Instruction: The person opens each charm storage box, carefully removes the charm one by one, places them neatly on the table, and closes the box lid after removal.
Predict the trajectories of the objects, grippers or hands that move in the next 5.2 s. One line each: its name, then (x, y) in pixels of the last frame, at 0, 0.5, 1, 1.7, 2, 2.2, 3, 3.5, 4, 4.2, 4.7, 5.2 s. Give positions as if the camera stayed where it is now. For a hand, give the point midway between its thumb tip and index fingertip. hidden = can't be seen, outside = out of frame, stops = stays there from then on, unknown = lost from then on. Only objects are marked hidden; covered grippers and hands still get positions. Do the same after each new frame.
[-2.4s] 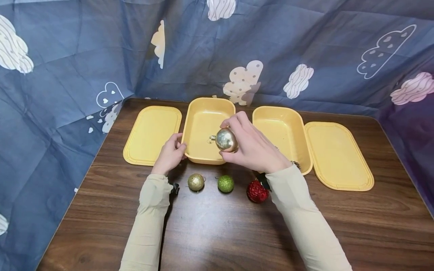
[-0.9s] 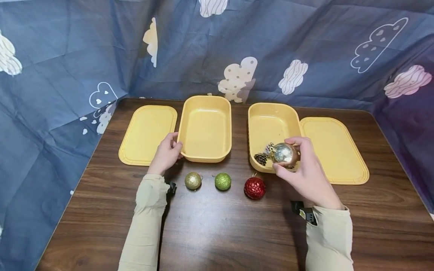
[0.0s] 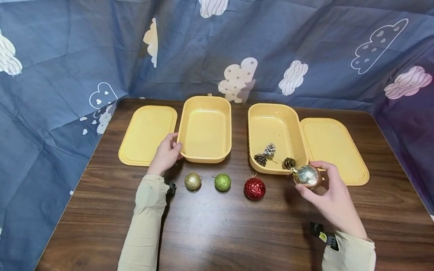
shiny gold ball ornament: (307, 177) (305, 185) (299, 191) (293, 191) (292, 191) (291, 191) (293, 184) stops
left hand: (187, 138) (188, 138) (187, 138) (187, 137) (187, 138) (187, 138) (187, 138) (188, 138) (184, 136) (185, 132) (251, 139) (272, 158)
right hand: (311, 176) (310, 185) (302, 189) (296, 189) (295, 189) (294, 188) (309, 179) (326, 158) (316, 160) stops

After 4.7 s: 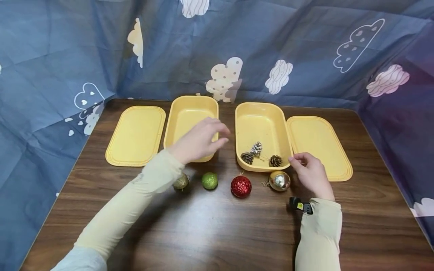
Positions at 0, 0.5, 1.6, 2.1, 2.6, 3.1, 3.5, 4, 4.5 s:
brown pine cone: (248, 158) (248, 158) (251, 160) (251, 161) (252, 160) (253, 153) (253, 146) (250, 144) (244, 143)
left hand: (235, 137) (257, 156) (259, 160) (258, 161) (260, 161) (263, 158) (264, 152) (262, 147) (254, 145)

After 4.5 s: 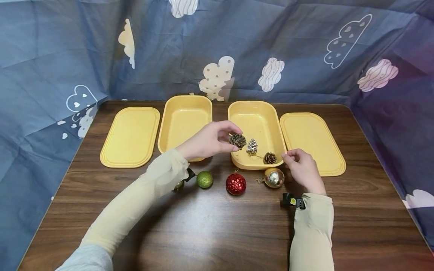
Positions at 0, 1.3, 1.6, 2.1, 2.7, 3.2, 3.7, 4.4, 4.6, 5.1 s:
brown pine cone: (237, 141) (205, 160) (198, 168) (189, 184) (191, 206) (194, 210) (194, 205) (192, 201) stops
left hand: (246, 142) (212, 161) (205, 171) (196, 186) (199, 207) (201, 211) (201, 207) (195, 203) stops

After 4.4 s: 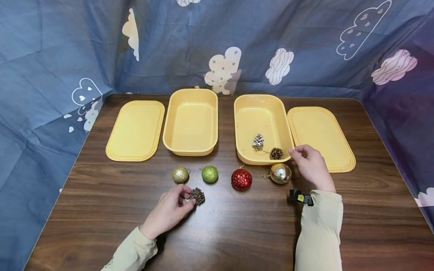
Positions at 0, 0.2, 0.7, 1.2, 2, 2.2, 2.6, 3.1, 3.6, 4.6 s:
left hand: (201, 198) (201, 198) (200, 198) (200, 191) (221, 161) (234, 153) (252, 142) (267, 139) (270, 139) (272, 142)

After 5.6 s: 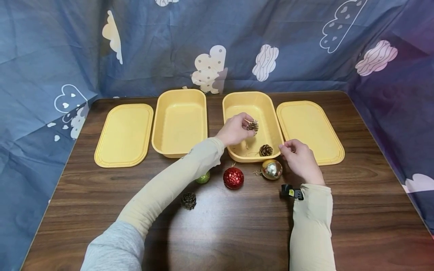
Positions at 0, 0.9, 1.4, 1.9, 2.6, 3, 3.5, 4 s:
white-tipped pine cone: (252, 126) (251, 120) (248, 119) (243, 131) (228, 151) (224, 165) (225, 182) (228, 196)
left hand: (261, 127) (260, 121) (256, 119) (251, 130) (235, 152) (230, 168) (232, 186) (236, 199)

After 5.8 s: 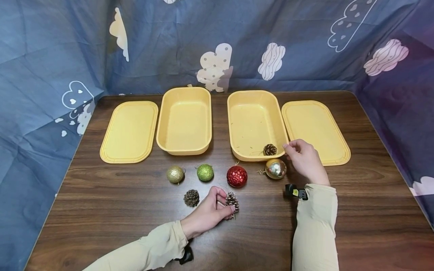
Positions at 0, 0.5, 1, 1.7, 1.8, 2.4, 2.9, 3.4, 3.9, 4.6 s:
left hand: (238, 203) (238, 205) (238, 203) (237, 205) (237, 205) (233, 161) (237, 145) (239, 141) stops
right hand: (293, 146) (293, 145) (293, 145) (293, 145) (293, 145) (293, 145) (294, 143) (286, 140) (271, 141) (273, 146)

